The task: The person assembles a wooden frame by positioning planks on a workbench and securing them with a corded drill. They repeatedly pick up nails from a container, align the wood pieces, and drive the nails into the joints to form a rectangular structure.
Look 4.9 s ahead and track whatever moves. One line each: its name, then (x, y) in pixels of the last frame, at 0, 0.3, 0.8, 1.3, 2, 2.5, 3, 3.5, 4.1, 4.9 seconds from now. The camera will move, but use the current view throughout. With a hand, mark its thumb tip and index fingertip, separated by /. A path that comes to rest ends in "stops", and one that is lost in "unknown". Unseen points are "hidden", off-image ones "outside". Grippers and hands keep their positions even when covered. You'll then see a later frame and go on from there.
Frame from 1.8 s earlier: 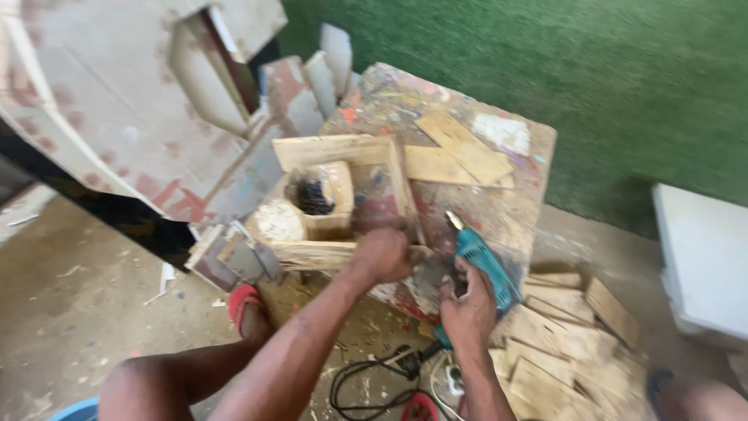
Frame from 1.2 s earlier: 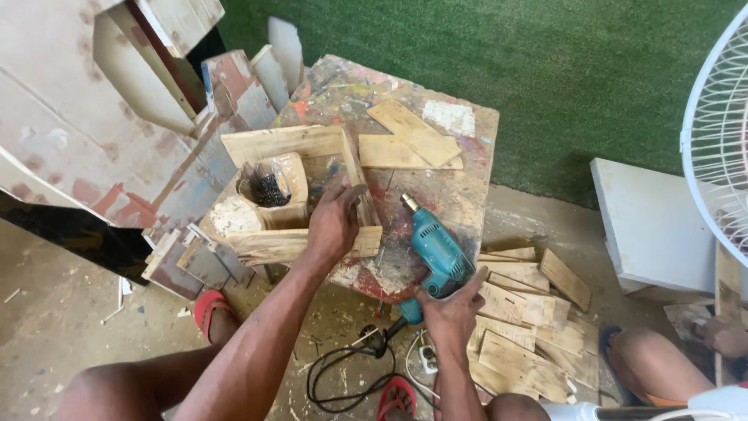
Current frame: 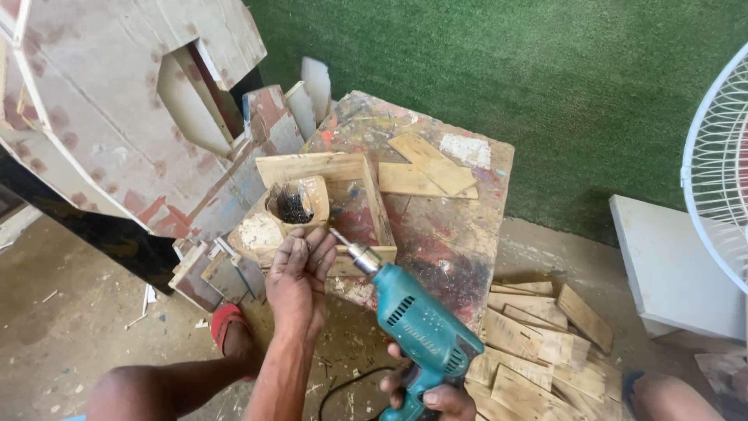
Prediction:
teal corded drill: (421, 327) (411, 330) (410, 340) (429, 363) (422, 392) (417, 388) stops
small dark screw: (324, 226) (310, 231) (317, 226) (359, 212) (388, 271) stops
left hand: (300, 242)/(303, 232) (306, 235)/(309, 228) (317, 229)/(321, 222) (333, 219)/(350, 215) (388, 258)/(393, 234) (410, 210)/(377, 211) (395, 225)/(372, 225) (396, 229)/(381, 239) (405, 228)/(382, 235) (396, 231)/(379, 244)
right hand: (430, 395)/(395, 349) (421, 398)/(384, 358) (411, 399)/(407, 353) (424, 420)/(397, 399) outside/(392, 406) outside/(389, 402) outside/(387, 402) outside/(387, 406) outside/(385, 406) outside/(387, 401)

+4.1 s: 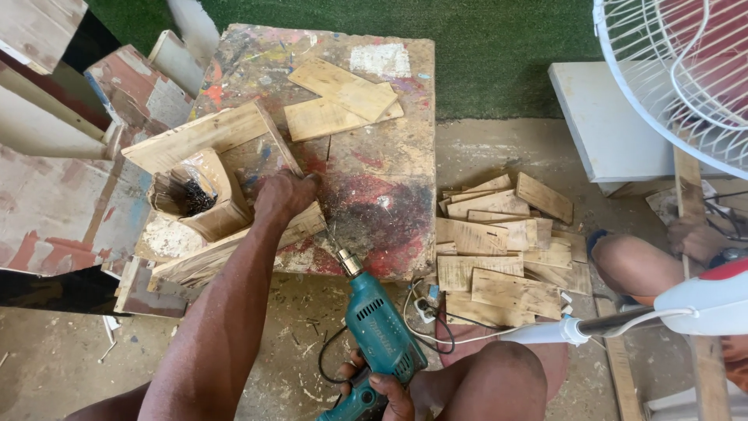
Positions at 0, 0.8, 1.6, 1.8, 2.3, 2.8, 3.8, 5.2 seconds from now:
left hand: (318, 175)/(301, 189) (314, 180)/(304, 199) (307, 188)/(301, 204) (311, 184)/(307, 200) (316, 181)/(311, 204) (311, 184)/(308, 200) (304, 188)/(306, 192) (314, 179)/(297, 179)
right hand: (375, 375)/(358, 355) (374, 369)/(359, 349) (362, 372)/(355, 356) (363, 371)/(361, 358) (356, 374)/(353, 357) (357, 371)/(348, 357) (359, 370)/(348, 355) (353, 371)/(355, 355)

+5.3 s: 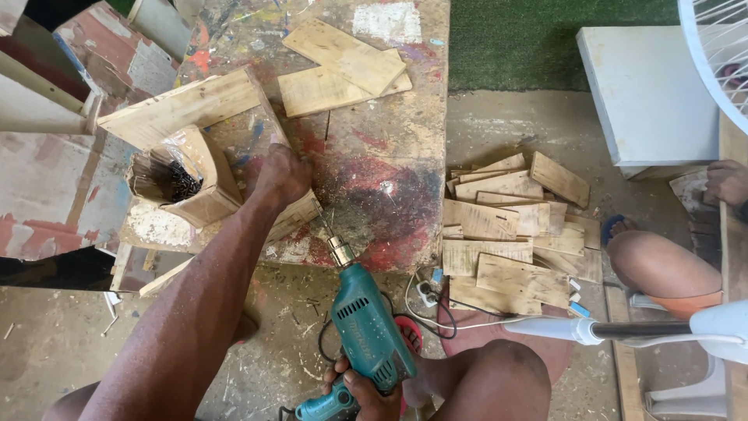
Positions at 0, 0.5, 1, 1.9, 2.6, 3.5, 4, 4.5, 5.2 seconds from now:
teal corded drill: (368, 327) (368, 325) (368, 322) (362, 316) (359, 312) (357, 307) (399, 320) (405, 231) (400, 177)
left hand: (309, 160)/(288, 158) (309, 162)/(289, 159) (311, 159)/(291, 161) (312, 162)/(293, 160) (312, 164)/(293, 162) (312, 157)/(290, 156) (289, 140)/(302, 175) (314, 209)/(312, 186) (302, 225)/(296, 173)
right hand: (346, 370)/(348, 358) (345, 366)/(347, 356) (343, 365)/(349, 352) (338, 353)/(358, 339) (335, 343)/(351, 328) (336, 347)/(362, 322) (386, 370)/(377, 338) (394, 268)/(392, 240) (405, 194)/(443, 162)

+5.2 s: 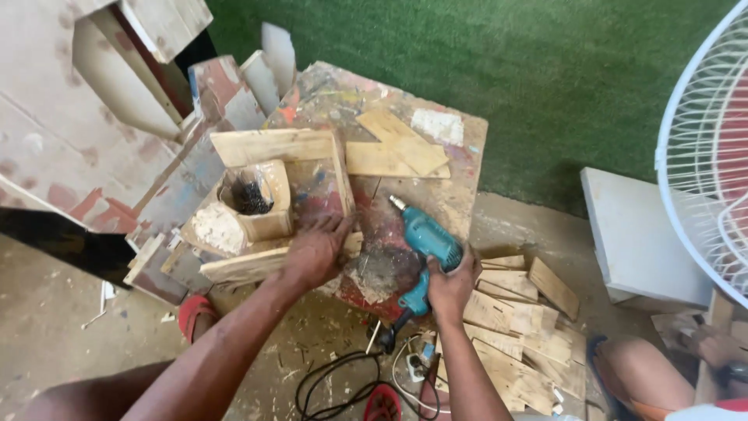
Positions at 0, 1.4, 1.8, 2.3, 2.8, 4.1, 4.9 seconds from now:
three-sided wooden frame: (321, 196) (346, 192) (352, 195) (345, 199) (329, 180) (286, 168) (316, 201)
left hand: (345, 260)/(354, 216) (305, 272)/(305, 258) (317, 270)/(322, 239) (341, 264)/(352, 241) (308, 267)/(315, 256) (231, 221)/(257, 221) (284, 285)/(305, 228)
right hand: (432, 257)/(468, 240) (376, 235)/(380, 204) (386, 211)/(394, 201) (403, 220)/(398, 215) (371, 255)/(358, 220) (460, 249)/(437, 225) (434, 231)/(435, 221)

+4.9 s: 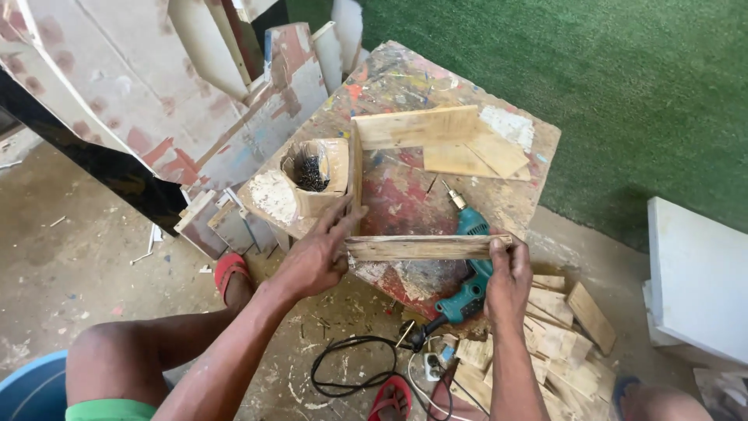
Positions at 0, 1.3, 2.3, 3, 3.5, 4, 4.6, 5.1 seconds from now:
teal corded drill: (473, 251) (523, 250) (510, 238) stops
left hand: (334, 266)/(365, 213) (331, 255)/(346, 244) (349, 260)/(363, 226) (362, 266)/(358, 238) (359, 263)/(361, 240) (358, 256)/(357, 188) (373, 264)/(349, 214) (373, 265)/(346, 216)
right hand: (498, 239)/(499, 229) (519, 258)/(564, 256) (457, 218)/(462, 206) (405, 246)/(424, 243) (405, 247)/(427, 250) (403, 253)/(413, 238) (406, 254)/(424, 253) (399, 253)/(407, 247)

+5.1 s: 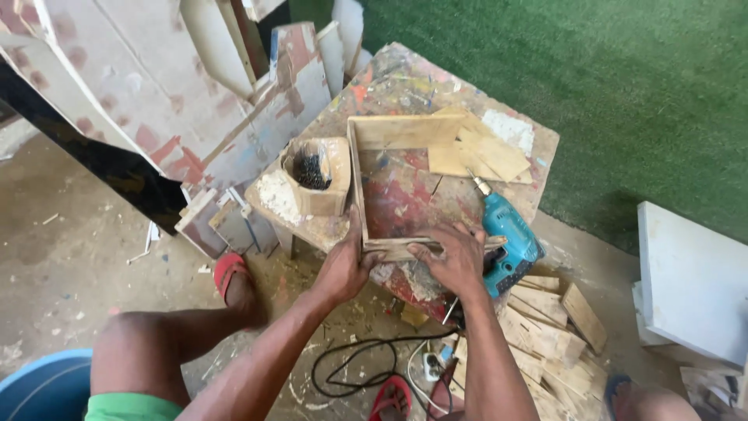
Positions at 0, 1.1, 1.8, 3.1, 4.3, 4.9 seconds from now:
three-sided wooden frame: (376, 185) (361, 169) (346, 190) (366, 186) (375, 185) (373, 186)
left hand: (379, 258)/(352, 210) (445, 174)/(446, 174) (413, 134)/(418, 126) (346, 278)/(324, 236) (315, 195)/(319, 177) (305, 164)/(302, 166)
right hand: (406, 246)/(413, 240) (413, 248)/(417, 239) (409, 246)/(404, 232) (406, 248)/(407, 233) (409, 250)/(405, 231) (496, 247)/(519, 231)

